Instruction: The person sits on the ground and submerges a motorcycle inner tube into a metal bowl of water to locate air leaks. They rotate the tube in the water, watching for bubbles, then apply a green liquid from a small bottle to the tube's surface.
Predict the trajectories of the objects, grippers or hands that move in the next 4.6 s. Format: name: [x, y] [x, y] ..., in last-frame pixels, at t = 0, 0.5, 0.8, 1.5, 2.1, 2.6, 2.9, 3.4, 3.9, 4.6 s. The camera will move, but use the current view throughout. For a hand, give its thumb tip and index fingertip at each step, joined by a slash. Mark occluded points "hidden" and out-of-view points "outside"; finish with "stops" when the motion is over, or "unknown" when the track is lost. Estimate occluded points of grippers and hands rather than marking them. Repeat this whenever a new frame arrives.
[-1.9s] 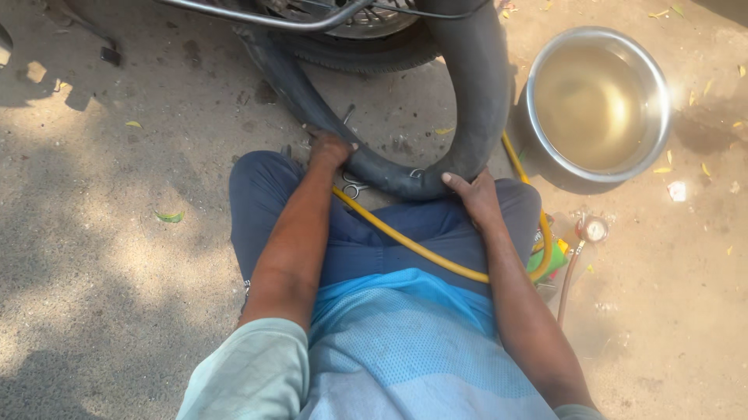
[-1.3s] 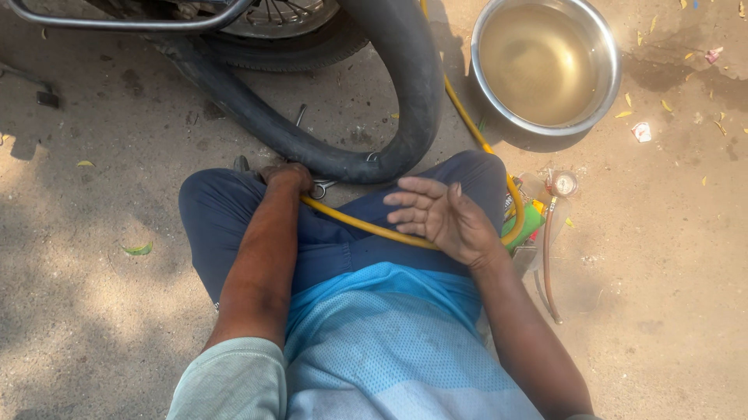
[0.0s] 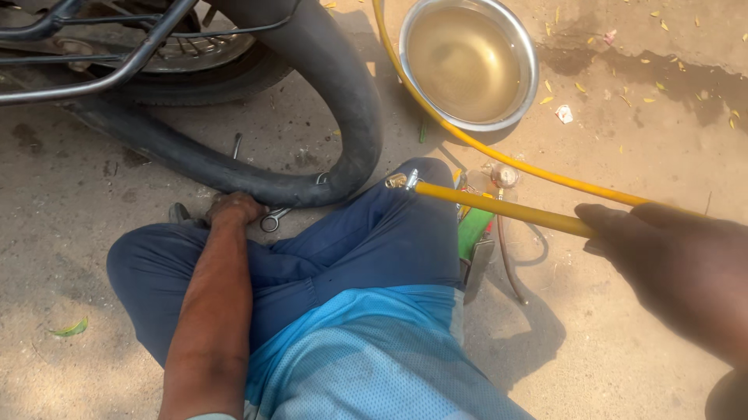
black rubber inner tube: [316, 190] [316, 190] [316, 190] [314, 188] [281, 284] [262, 279] [258, 258] [234, 272] [246, 290] [218, 278]
yellow air hose: [573, 204] [675, 173] [593, 202] [536, 123] stops
metal scissors: [275, 218] [275, 218] [275, 218] [275, 218] [275, 218] [275, 218] [275, 218] [292, 203] [239, 191] [296, 187]
red-handled screwdriver: [237, 147] [237, 147] [237, 147] [237, 147] [237, 147] [237, 147] [237, 147] [237, 147] [237, 147] [300, 173]
left hand: [270, 207]/[244, 200] [268, 210]/[241, 202] [266, 210]/[245, 196] [248, 181]/[231, 152] [238, 334]/[235, 273] [275, 305]/[218, 253] [169, 310]/[140, 306] [194, 312]/[235, 255] [197, 324]/[241, 262] [186, 312]/[234, 257]
right hand: [601, 250]/[586, 214] [685, 201]/[686, 190] [588, 264]/[584, 258] [380, 145]/[400, 119] [413, 170]/[389, 169] [287, 196]/[255, 232] [317, 181]/[263, 221] [318, 213]/[320, 193] [274, 193]/[253, 183] [325, 190]/[304, 181]

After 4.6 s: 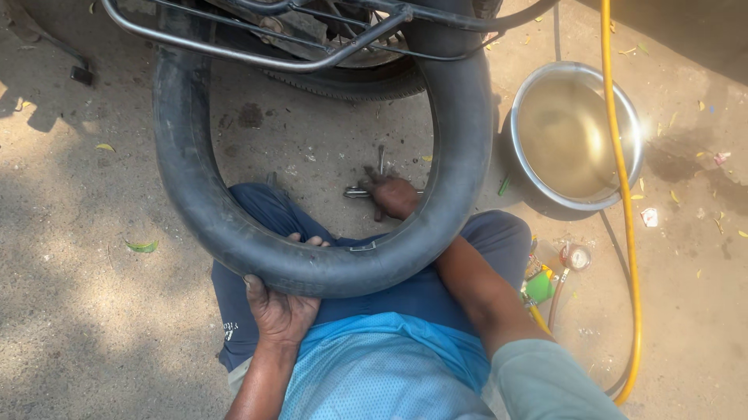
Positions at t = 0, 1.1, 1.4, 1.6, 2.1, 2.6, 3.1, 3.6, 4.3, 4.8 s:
black rubber inner tube: [327, 273] [294, 277] [295, 278] [319, 285] [336, 286] [360, 313] [357, 346] [351, 276] [373, 305] [373, 305]
metal bowl of water: [575, 135] [575, 135] [575, 135] [575, 135] [552, 135] [538, 167] [500, 207] [488, 169] [465, 185] [448, 206]
left hand: [249, 283]/[298, 242] [233, 299]/[287, 248] [228, 301]/[282, 251] [244, 306]/[295, 256] [250, 294]/[300, 240] [267, 288]/[307, 245] [275, 305]/[313, 256] [396, 292]/[383, 269] [386, 181]/[391, 178] [360, 185]/[387, 178]
right hand: [384, 202]/[367, 186] [483, 183]/[486, 167] [495, 197]/[503, 202] [518, 160]/[542, 158] [494, 158]/[496, 162] [424, 161]/[435, 149] [401, 214]/[412, 194] [407, 209]/[411, 189] [532, 185]/[535, 194] [516, 199]/[519, 204]

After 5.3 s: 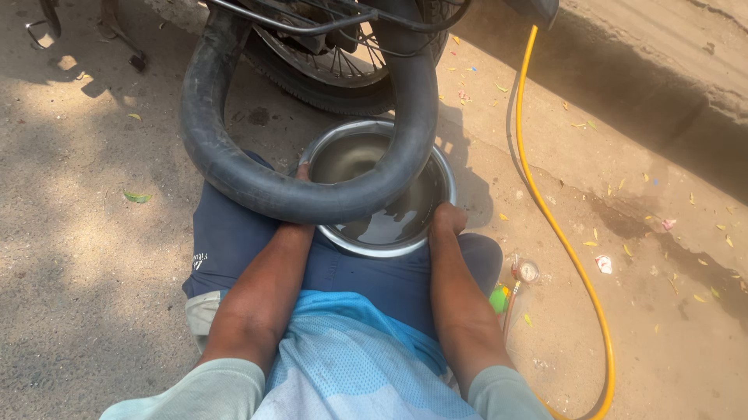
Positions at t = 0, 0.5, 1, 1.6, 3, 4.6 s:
black rubber inner tube: [316, 203] [316, 203] [332, 210] [378, 196] [342, 222] [342, 222]
metal bowl of water: [378, 188] [367, 178] [366, 186] [335, 184] [351, 186] [341, 186]
left hand: [313, 157]/[328, 162] [353, 202]/[338, 197] [293, 248]/[289, 182] [352, 211]/[375, 167] [179, 206]/[179, 201] [231, 197]/[214, 163]
right hand: [446, 206]/[449, 216] [435, 197]/[434, 201] [425, 211]/[427, 218] [412, 208]/[416, 210] [427, 206]/[418, 202] [396, 217]/[384, 209]

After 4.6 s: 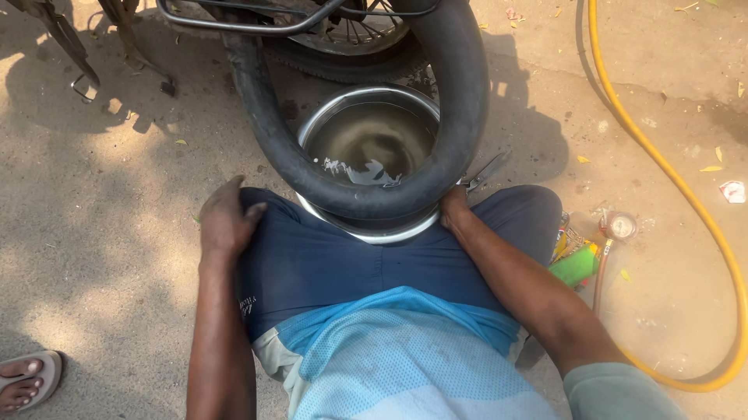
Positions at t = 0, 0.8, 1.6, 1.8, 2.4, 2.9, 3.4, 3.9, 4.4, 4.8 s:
black rubber inner tube: [374, 203] [412, 192] [420, 189] [425, 196] [397, 183] [366, 167] stops
metal bowl of water: [374, 161] [373, 155] [352, 154] stops
left hand: [262, 206]/[238, 178] [399, 221]/[398, 183] [403, 219]/[400, 173] [393, 218]/[386, 172] [337, 182]/[339, 149] [311, 178]/[299, 156] [328, 176]/[308, 161] stops
right hand: [436, 180]/[423, 173] [429, 169]/[416, 170] [428, 174]/[417, 181] [448, 151]/[436, 154] [418, 176]/[427, 135] [398, 157]/[404, 121] [387, 160]/[392, 123] [388, 155]/[390, 124] [394, 145]/[394, 127] [393, 147]/[395, 129]

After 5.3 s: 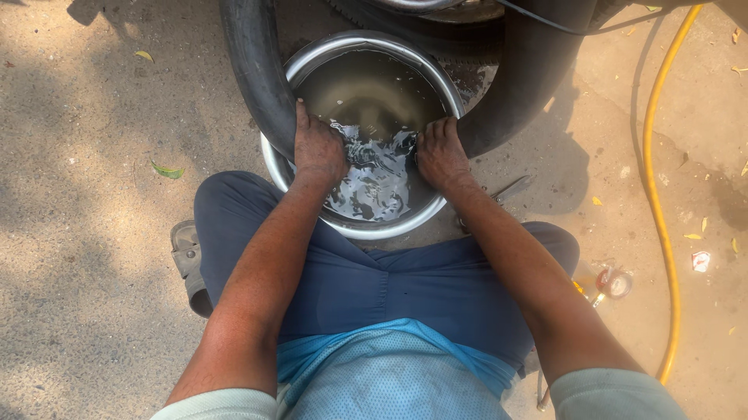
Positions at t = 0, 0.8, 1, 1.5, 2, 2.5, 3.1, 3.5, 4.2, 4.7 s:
left hand: [339, 155]/[321, 136] [357, 164]/[336, 137] [344, 153]/[324, 133] [346, 151]/[325, 130] [346, 155]/[325, 136] [347, 154]/[324, 134] [336, 161]/[326, 136] [334, 150]/[321, 133] stops
right hand: [422, 148]/[429, 129] [435, 151]/[443, 134] [423, 141]/[432, 123] [427, 146]/[434, 125] [428, 144]/[436, 124] [425, 144]/[435, 118] [416, 156]/[434, 116] [424, 169]/[426, 118] [427, 139]/[429, 118] [426, 136]/[430, 120]

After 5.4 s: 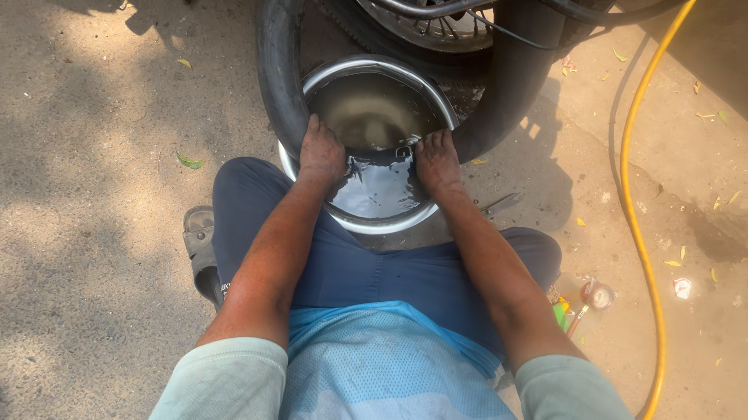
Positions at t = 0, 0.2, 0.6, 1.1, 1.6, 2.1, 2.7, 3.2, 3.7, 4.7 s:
black rubber inner tube: [380, 159] [383, 169] [393, 203] [411, 225] [409, 221] [388, 197] [365, 173] [366, 168] [367, 160] [364, 162]
left hand: [340, 157]/[330, 142] [344, 169]/[329, 142] [341, 128]/[313, 74] [333, 100]/[289, 38] [337, 101]/[286, 47] [329, 126]/[346, 77] [328, 126]/[341, 89] [333, 117]/[344, 86] [333, 113]/[345, 86] [334, 109]/[345, 82]
right hand: [422, 152]/[426, 136] [432, 165]/[434, 145] [450, 222]/[464, 183] [501, 136]/[561, 92] [499, 80]/[551, 16] [390, 224]/[406, 182] [373, 189]/[401, 178] [380, 184]/[399, 177] stops

